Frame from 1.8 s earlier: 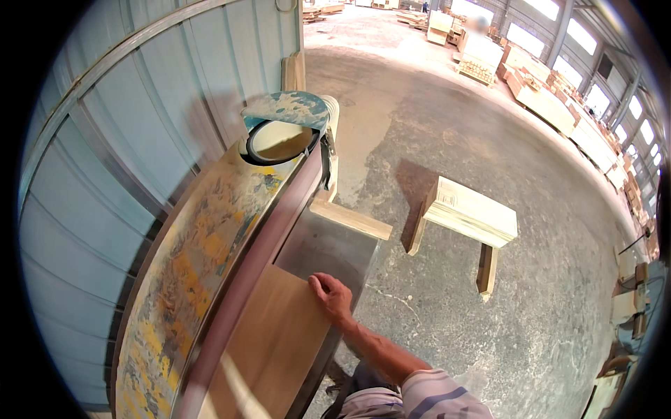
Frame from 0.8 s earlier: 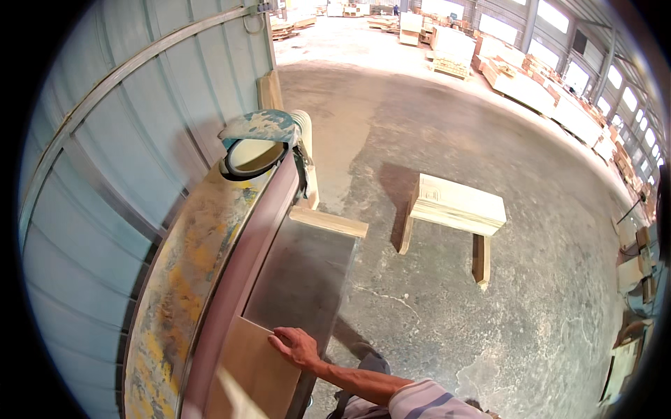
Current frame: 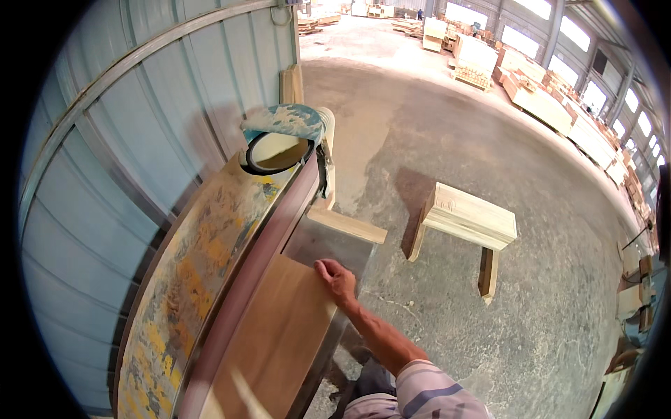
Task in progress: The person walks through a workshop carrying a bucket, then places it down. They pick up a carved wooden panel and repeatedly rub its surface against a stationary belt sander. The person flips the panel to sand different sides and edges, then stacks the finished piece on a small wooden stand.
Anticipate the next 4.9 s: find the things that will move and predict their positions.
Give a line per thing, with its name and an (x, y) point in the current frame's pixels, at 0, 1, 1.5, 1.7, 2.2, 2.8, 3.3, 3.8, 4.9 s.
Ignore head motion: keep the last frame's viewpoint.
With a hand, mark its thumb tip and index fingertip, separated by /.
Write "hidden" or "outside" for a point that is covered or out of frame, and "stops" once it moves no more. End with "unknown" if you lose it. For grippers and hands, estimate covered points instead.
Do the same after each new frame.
carved wooden panel: (275, 339) (267, 348) (273, 344) (264, 363) (284, 387) (279, 373) (267, 354) (266, 377) (259, 416)
right hand: (318, 267)/(321, 265) (313, 273)/(315, 271) (319, 265)/(323, 262) (309, 287)/(313, 281) (319, 335)/(321, 324) (312, 319)/(314, 307) (315, 285)/(308, 275) (323, 282)/(314, 272) (335, 240)/(323, 238)

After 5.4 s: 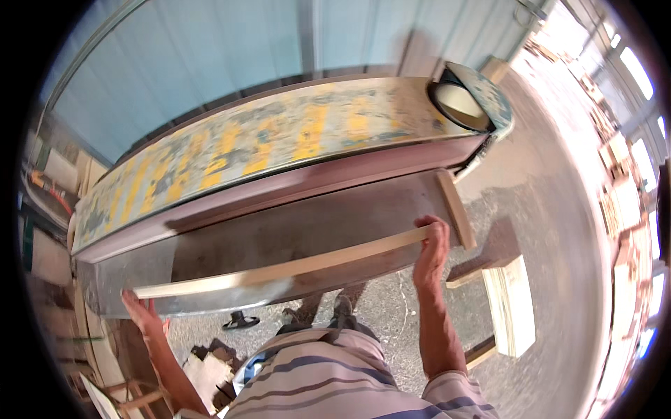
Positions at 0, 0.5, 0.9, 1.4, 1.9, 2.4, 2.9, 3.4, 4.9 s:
carved wooden panel: (288, 270) (313, 293) (319, 299) (359, 307) (481, 334) (497, 335) (489, 332) (477, 330) (434, 325)
left hand: (122, 292)/(126, 289) (232, 339)/(219, 325) (225, 341)/(222, 331) (260, 332)/(277, 303) (424, 314)/(429, 299) (472, 329)/(472, 302) (459, 309)/(459, 298) (447, 302)/(446, 297) (419, 320)/(411, 313)
right hand: (437, 226)/(425, 219) (425, 279)/(420, 264) (429, 315)/(427, 299) (476, 352)/(457, 341) (495, 397)/(486, 383) (482, 403)/(480, 389) (481, 410)/(479, 397) (474, 414)/(473, 400) (501, 395)/(491, 384)

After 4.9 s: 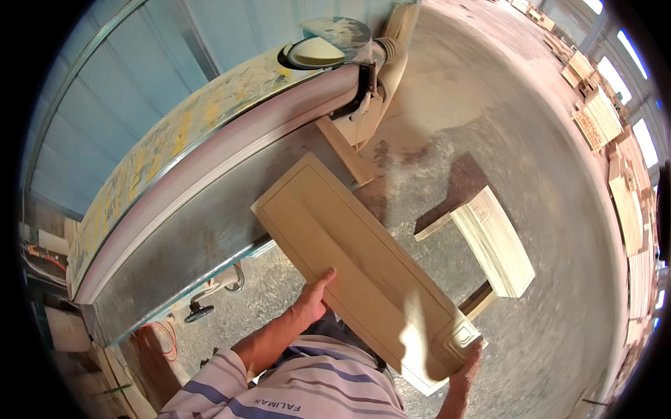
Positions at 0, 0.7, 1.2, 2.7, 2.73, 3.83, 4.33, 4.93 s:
carved wooden panel: (365, 274) (347, 253) (343, 239) (342, 240) (342, 241) (340, 237) (347, 247) (372, 269)
left hand: (335, 270)/(337, 267) (324, 243)/(309, 216) (327, 228)/(306, 202) (320, 218)/(301, 194) (321, 218)/(301, 194) (320, 222)/(303, 196) (297, 213)/(286, 188) (279, 227)/(280, 222)
right hand: (485, 346)/(473, 334) (456, 334)/(441, 325) (453, 327)/(440, 317) (442, 320)/(429, 313) (442, 320)/(429, 313) (443, 320)/(429, 312) (426, 312)/(413, 312) (440, 334)/(429, 332)

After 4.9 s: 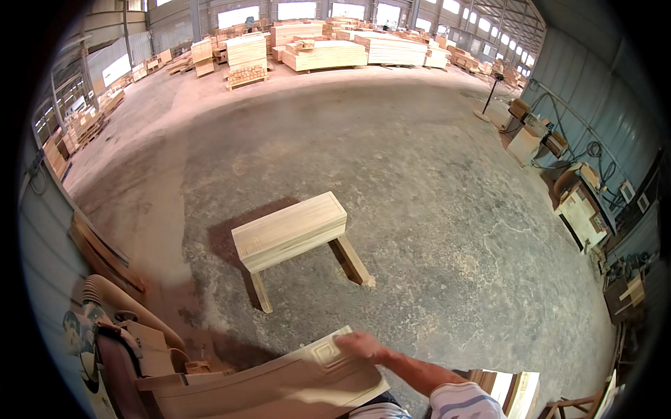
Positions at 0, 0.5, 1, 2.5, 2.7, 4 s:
carved wooden panel: (267, 390) (269, 384) (228, 346) (264, 399) (250, 386) (262, 405)
left hand: outside outside (226, 393)/(215, 384) (267, 417)/(256, 408) (251, 414)/(240, 407) outside
right hand: (339, 342)/(340, 346) (369, 315)/(363, 324) (335, 308)/(329, 297) (274, 415)/(249, 404) (290, 374)/(278, 357) (357, 302)/(350, 310)

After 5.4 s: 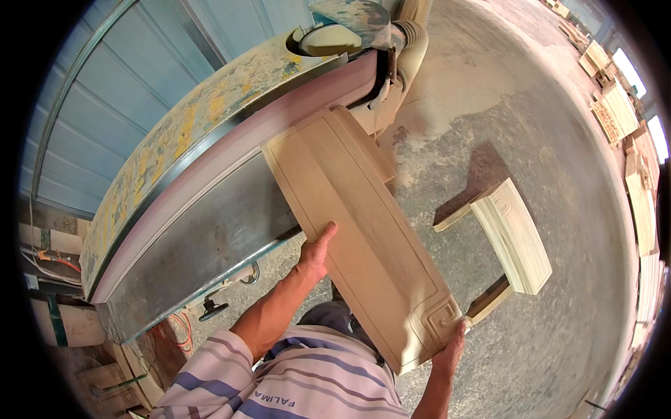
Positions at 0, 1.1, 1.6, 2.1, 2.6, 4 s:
carved wooden panel: (362, 241) (373, 246) (419, 226) (497, 279) (458, 366) (382, 274)
left hand: (334, 226)/(337, 228) (319, 212)/(327, 214) (365, 206)/(366, 194) (424, 298)/(433, 263) (450, 376)/(458, 347) (335, 262)/(326, 258)
right hand: (468, 323)/(452, 313) (447, 310)/(433, 310) (464, 325)/(455, 319) (537, 407)/(562, 411) outside/(518, 409) (480, 349)/(469, 336)

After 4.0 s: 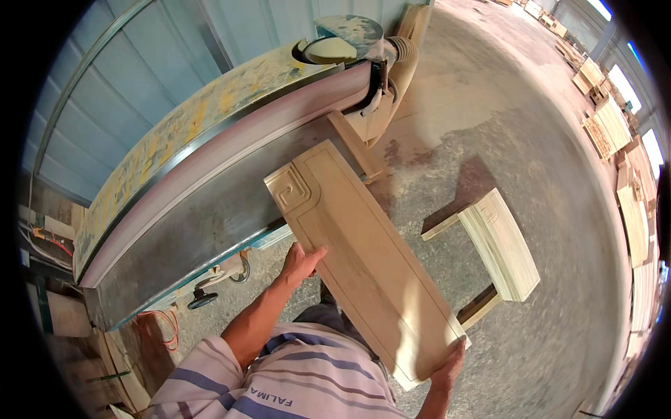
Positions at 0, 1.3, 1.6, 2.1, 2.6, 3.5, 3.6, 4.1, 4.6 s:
carved wooden panel: (367, 264) (353, 237) stops
left hand: (323, 249)/(315, 248) (323, 223)/(288, 209) (319, 220)/(287, 207) (320, 219)/(288, 208) (320, 219)/(288, 206) (321, 222)/(287, 209) (320, 220)/(287, 208) (315, 223)/(286, 206) (305, 216)/(283, 200)
right hand: (466, 342)/(454, 331) (450, 322)/(437, 312) (446, 319)/(436, 309) (445, 318)/(436, 309) (442, 319)/(435, 309) (444, 321)/(434, 312) (444, 320)/(433, 310) (438, 319)/(427, 311) (423, 311)/(411, 313)

